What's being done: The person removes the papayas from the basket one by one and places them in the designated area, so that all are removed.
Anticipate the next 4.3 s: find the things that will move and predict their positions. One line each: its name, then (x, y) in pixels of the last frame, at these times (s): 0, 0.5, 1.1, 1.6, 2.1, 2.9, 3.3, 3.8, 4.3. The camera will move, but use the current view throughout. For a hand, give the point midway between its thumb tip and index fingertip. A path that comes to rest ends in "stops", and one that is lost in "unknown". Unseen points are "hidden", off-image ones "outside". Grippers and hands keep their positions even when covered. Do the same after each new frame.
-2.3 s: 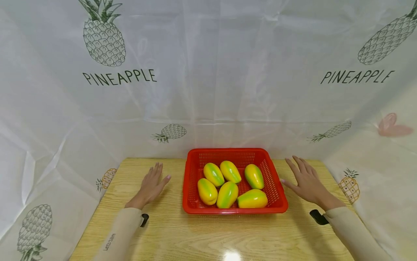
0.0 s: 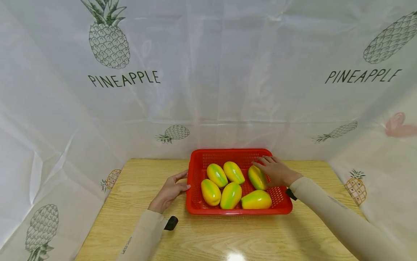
yellow-green papaya: (257, 178) (257, 178) (257, 178) (262, 165) (279, 160) (299, 170) (296, 175) (294, 179) (293, 181)
right hand: (261, 178) (259, 180) (258, 181) (263, 167) (283, 162) (304, 173) (300, 179) (297, 183) (297, 184)

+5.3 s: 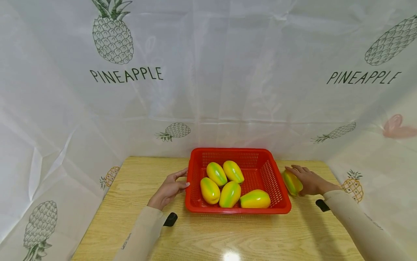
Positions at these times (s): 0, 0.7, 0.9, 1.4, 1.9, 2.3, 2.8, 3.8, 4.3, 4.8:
yellow-green papaya: (255, 199) (255, 199) (255, 199) (255, 199) (255, 199) (255, 199) (257, 200) (257, 199) (261, 188) (276, 178)
right hand: (296, 185) (287, 173) (277, 177) (261, 191) (257, 204) (256, 207) (258, 205) (258, 202) (262, 190) (279, 180)

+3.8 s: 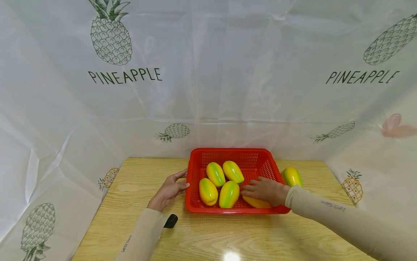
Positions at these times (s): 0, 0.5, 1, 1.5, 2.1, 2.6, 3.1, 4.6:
yellow-green papaya: (257, 199) (261, 188) (276, 178) (297, 170) (316, 172) (315, 179) (312, 182) (310, 182)
right hand: (258, 202) (262, 190) (279, 179) (302, 173) (319, 175) (319, 181) (317, 184) (316, 186)

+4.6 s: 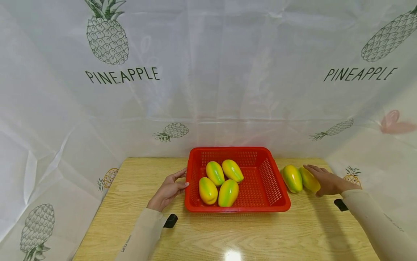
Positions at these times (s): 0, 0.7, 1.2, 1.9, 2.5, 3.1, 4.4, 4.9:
yellow-green papaya: (229, 194) (229, 194) (229, 194) (229, 194) (228, 194) (226, 194) (228, 189) (244, 177)
right hand: (315, 184) (287, 169) (257, 177) (237, 185) (231, 190) (225, 196) (227, 193) (244, 180)

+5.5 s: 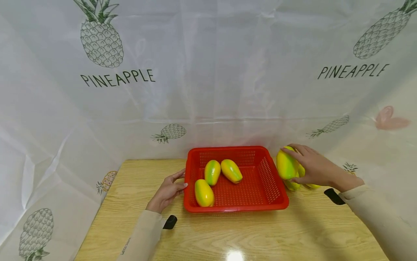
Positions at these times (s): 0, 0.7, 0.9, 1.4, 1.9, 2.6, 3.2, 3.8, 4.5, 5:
yellow-green papaya: (287, 164) (326, 163) (332, 166) (336, 175) (333, 181) (329, 182) (327, 182) (328, 182) (338, 185) (338, 185)
right hand: (290, 167) (328, 166) (336, 169) (339, 179) (338, 183) (336, 184) (334, 182) (336, 183) (319, 170) (306, 168)

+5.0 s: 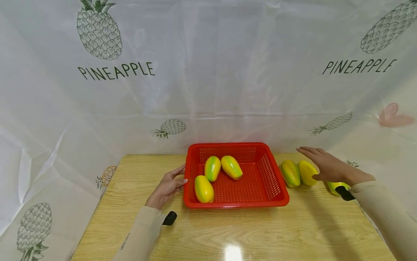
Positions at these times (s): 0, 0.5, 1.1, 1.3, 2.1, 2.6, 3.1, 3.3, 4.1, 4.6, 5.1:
yellow-green papaya: (231, 167) (231, 167) (231, 167) (231, 167) (232, 168) (233, 168) (237, 168) (239, 165) (265, 160) (288, 163) (301, 176)
right hand: (308, 166) (284, 162) (249, 166) (242, 168) (234, 171) (232, 171) (235, 171) (238, 168) (266, 162) (289, 166) (305, 180)

